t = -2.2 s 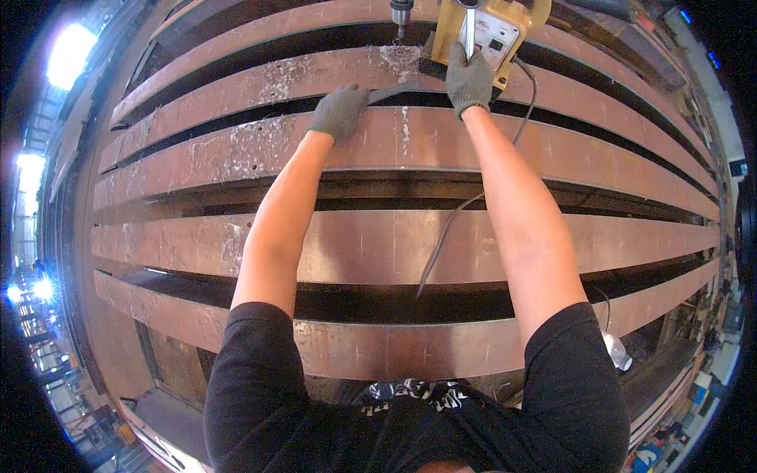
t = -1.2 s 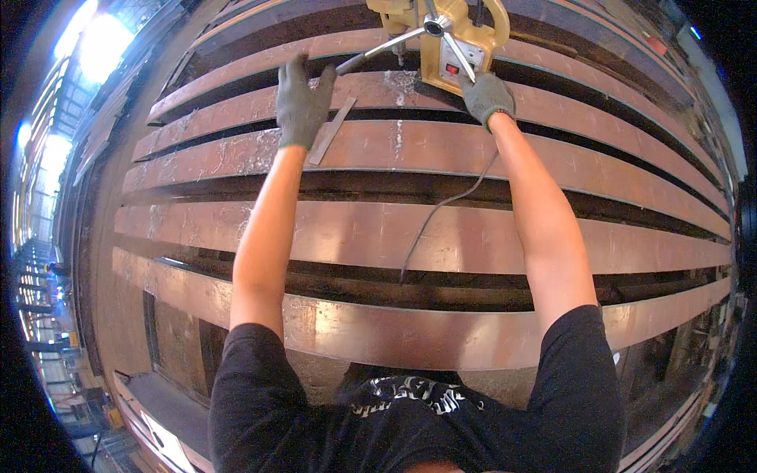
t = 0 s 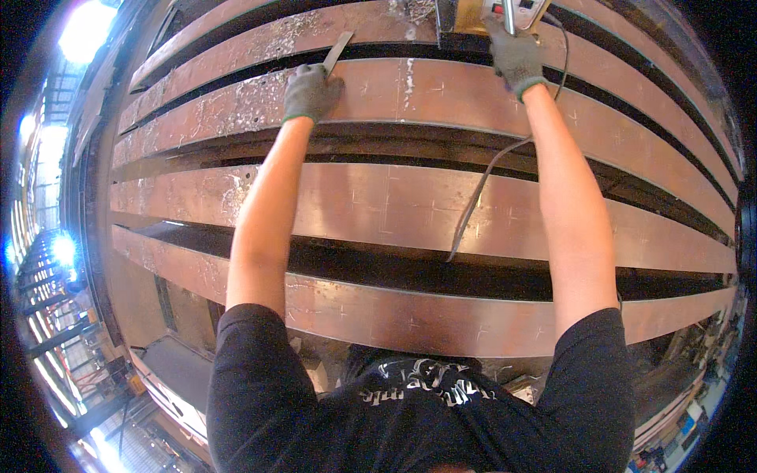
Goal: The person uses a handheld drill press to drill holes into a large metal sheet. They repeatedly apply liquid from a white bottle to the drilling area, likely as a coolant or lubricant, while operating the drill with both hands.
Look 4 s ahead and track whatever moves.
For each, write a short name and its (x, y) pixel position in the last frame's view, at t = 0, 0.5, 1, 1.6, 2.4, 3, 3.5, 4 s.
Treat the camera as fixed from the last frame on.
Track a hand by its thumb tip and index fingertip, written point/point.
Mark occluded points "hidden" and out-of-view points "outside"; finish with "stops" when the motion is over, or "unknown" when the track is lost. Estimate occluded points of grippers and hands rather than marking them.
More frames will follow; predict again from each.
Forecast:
yellow magnetic drill press: (485, 14) (481, 19) (475, 22) (472, 25) (469, 24) (473, 23) (481, 26) (477, 37)
flat metal strip: (328, 65) (326, 69) (326, 65) (369, 48) (376, 75) (350, 92) stops
left hand: (332, 78)/(319, 72) (331, 62)/(322, 61) (327, 62)/(323, 46) (366, 49)/(370, 44) (381, 80)/(380, 62) (417, 58)/(407, 34) outside outside
right hand: (486, 22)/(492, 40) (481, 18)/(477, 29) (482, 14)/(476, 30) (488, 13)/(489, 28) (487, 13)/(487, 27) (488, 17)/(486, 28) (587, 1)/(597, 10) (595, 0)/outside

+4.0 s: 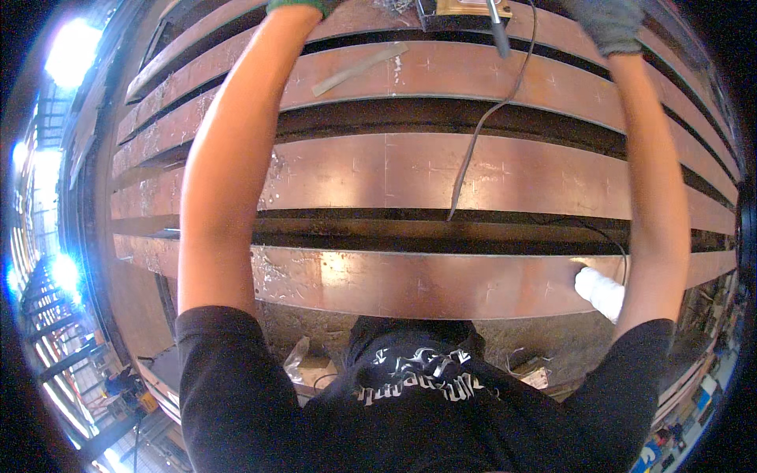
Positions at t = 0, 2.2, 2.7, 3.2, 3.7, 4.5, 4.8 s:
yellow magnetic drill press: (459, 11) outside outside outside outside outside outside
left hand: outside (445, 15)/(430, 8) (470, 22)/(455, 21) (471, 52)/(456, 24) outside outside outside

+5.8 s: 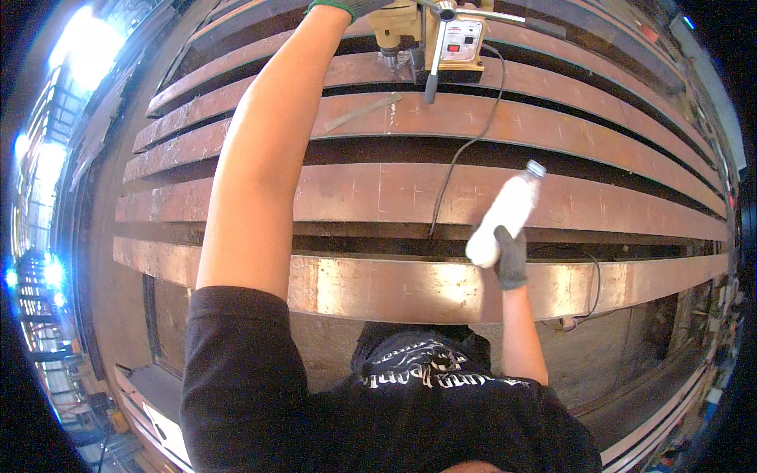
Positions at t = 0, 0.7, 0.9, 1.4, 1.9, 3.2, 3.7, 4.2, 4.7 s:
yellow magnetic drill press: (435, 35) (433, 36) (433, 36) (430, 35) (428, 36) (416, 30) (386, 29) (376, 39) (383, 38)
plastic bottle of white liquid: (505, 216) (417, 195) (418, 194) (408, 193) (402, 192) (401, 173) (414, 165) (404, 168) (376, 187)
left hand: outside outside outside outside outside outside (411, 193)/(406, 140) (411, 193)/(405, 160) (382, 180)/(398, 180)
right hand: (496, 228)/(500, 210) (407, 182)/(409, 192) (408, 177)/(408, 190) (403, 177)/(405, 186) (396, 175)/(401, 182) (432, 150)/(445, 117) outside (341, 2)/(367, 4) outside/(373, 1)

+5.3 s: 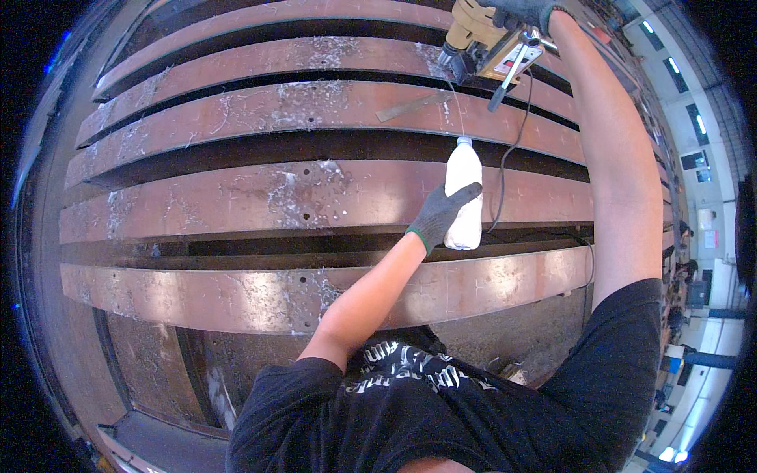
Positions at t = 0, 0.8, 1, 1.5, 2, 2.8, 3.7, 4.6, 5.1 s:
yellow magnetic drill press: (494, 45) (486, 26) (488, 25) (491, 25) (492, 36) stops
right hand: outside/(490, 8) (481, 3)/(493, 13) (480, 2)/(491, 12) (475, 1)/(490, 13) (478, 13)/(469, 6) (470, 0)/(484, 12) (469, 0)/(480, 13) (465, 0)/(477, 10) (462, 2)/(475, 8)

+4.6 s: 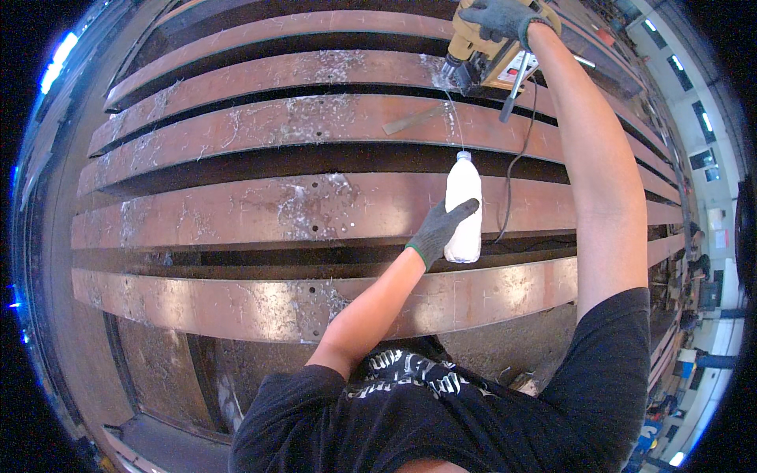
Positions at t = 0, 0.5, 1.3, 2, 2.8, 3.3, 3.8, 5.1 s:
yellow magnetic drill press: (492, 52) (492, 52) (494, 54) (492, 56) (491, 56) (493, 55) (506, 22) (482, 64)
right hand: (462, 11)/(475, 20) (459, 13)/(473, 18) (458, 16)/(471, 23) (457, 17)/(469, 19) (455, 18)/(467, 17) (454, 18)/(465, 18) (440, 22)/(453, 18) (447, 19)/(463, 20)

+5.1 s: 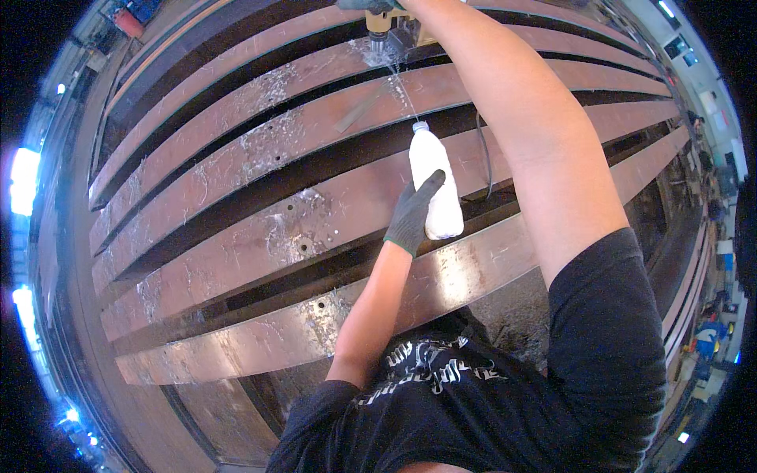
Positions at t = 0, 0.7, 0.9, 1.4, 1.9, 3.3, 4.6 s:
yellow magnetic drill press: (402, 26) (403, 24) (403, 25) (400, 26) (402, 25) outside outside

